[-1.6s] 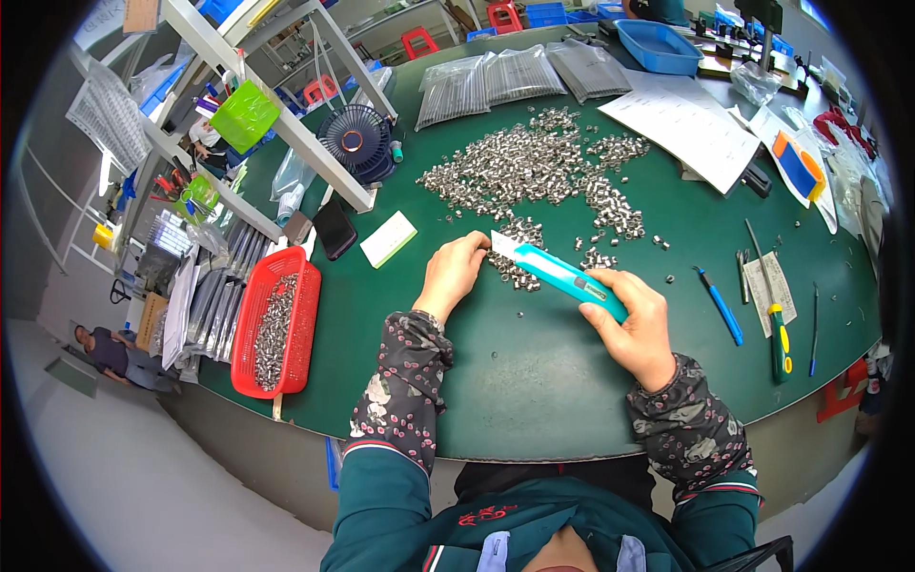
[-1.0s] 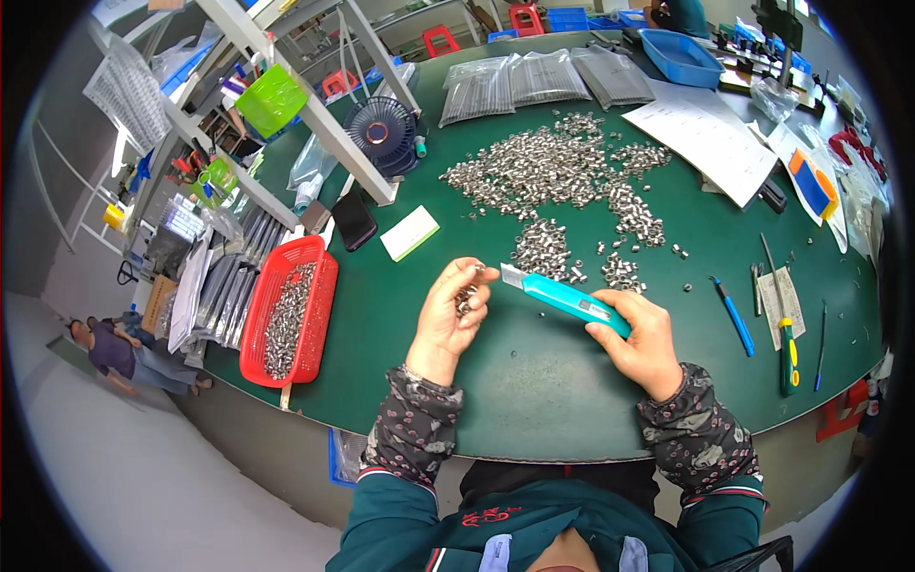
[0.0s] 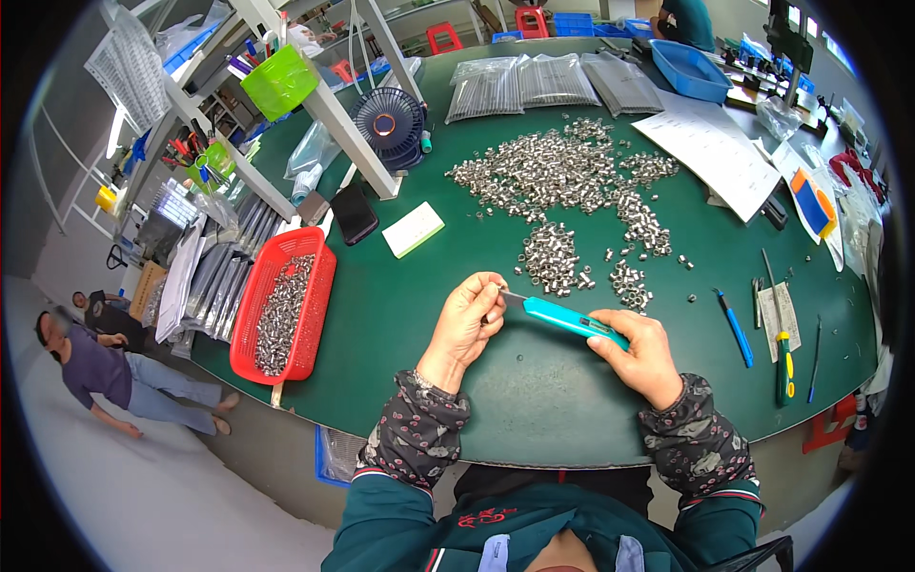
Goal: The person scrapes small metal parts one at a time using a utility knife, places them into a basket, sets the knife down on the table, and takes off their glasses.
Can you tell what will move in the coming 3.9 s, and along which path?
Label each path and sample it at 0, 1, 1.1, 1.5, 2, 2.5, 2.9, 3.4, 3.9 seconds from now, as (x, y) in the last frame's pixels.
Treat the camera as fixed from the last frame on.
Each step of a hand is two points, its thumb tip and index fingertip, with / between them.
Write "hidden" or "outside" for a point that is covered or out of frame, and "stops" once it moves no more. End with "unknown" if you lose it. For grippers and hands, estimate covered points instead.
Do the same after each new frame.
teal utility knife: (570, 320) (569, 318) (578, 304) (563, 354) (549, 359) (542, 366) (543, 369) (533, 379) (533, 387)
handful of small metal parts: (489, 309) (492, 313) (493, 304) (481, 286) (473, 289) (464, 292) (457, 294) (433, 286) hidden
left hand: (491, 284)/(500, 283) (492, 279)/(503, 293) (491, 274)/(504, 290) (484, 262)/(487, 260) (467, 259)/(472, 259) (462, 260)/(469, 257) (451, 263)/(459, 266) (425, 260)/(435, 256) (251, 252)/(271, 261)
right hand: (591, 343)/(593, 319) (600, 342)/(605, 313) (606, 332)/(612, 304) (605, 365)/(601, 337) (593, 366)/(584, 339) (591, 372)/(581, 347) (591, 375)/(581, 346) (578, 391)/(572, 363) (572, 400)/(566, 371)

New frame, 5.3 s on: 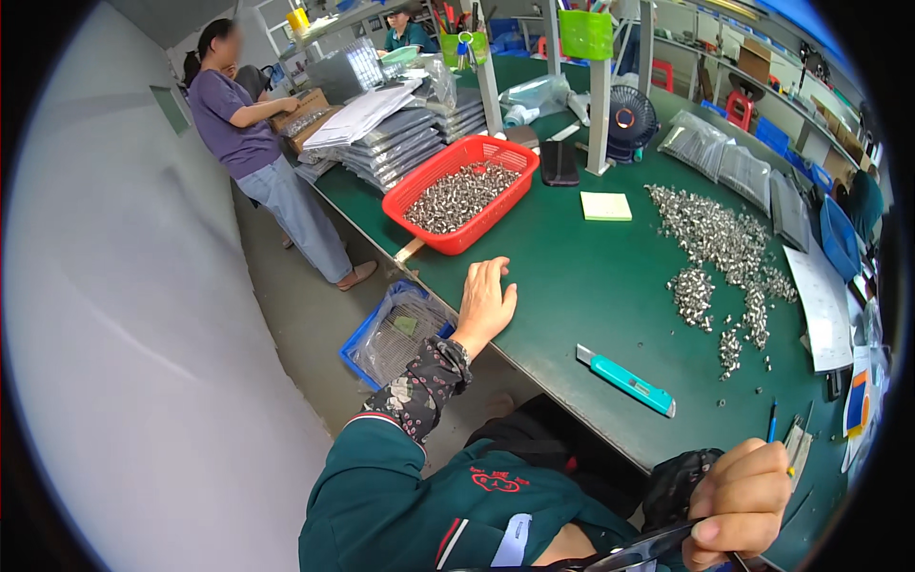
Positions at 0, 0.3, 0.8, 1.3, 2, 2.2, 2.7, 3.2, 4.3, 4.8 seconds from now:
black-framed glasses: (593, 565) (584, 563) (580, 552) (581, 534) (601, 509) (617, 497) (602, 499) (653, 464) (636, 506) (684, 507)
right hand: (677, 561)/(699, 539) (691, 534)/(708, 517) (694, 515)/(713, 513) (685, 508)/(701, 493) (687, 524)/(693, 482) (716, 506)/(710, 459) (695, 506)/(702, 485) (761, 509)/(727, 456) (756, 540)/(729, 487) (788, 541)/(774, 482)

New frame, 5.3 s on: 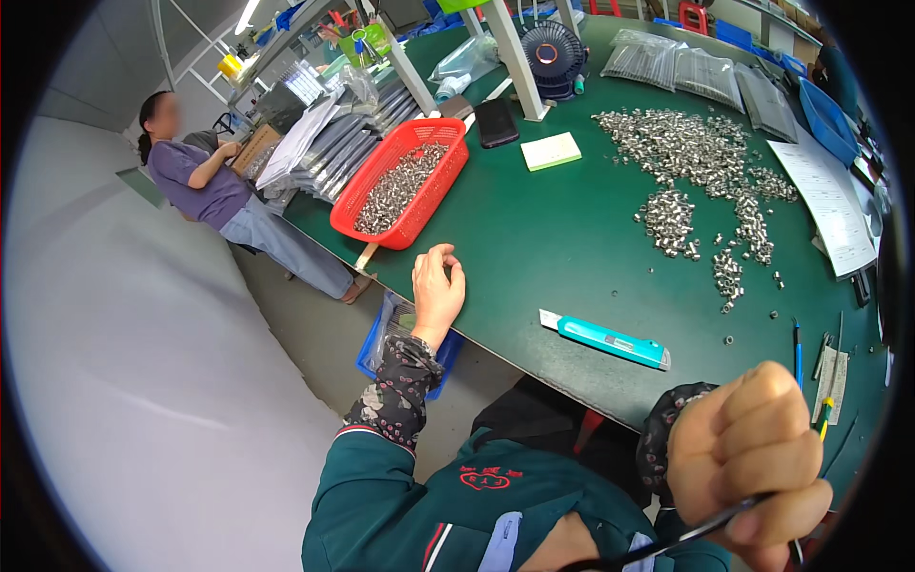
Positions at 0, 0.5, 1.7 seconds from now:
black-framed glasses: (643, 553) outside hidden

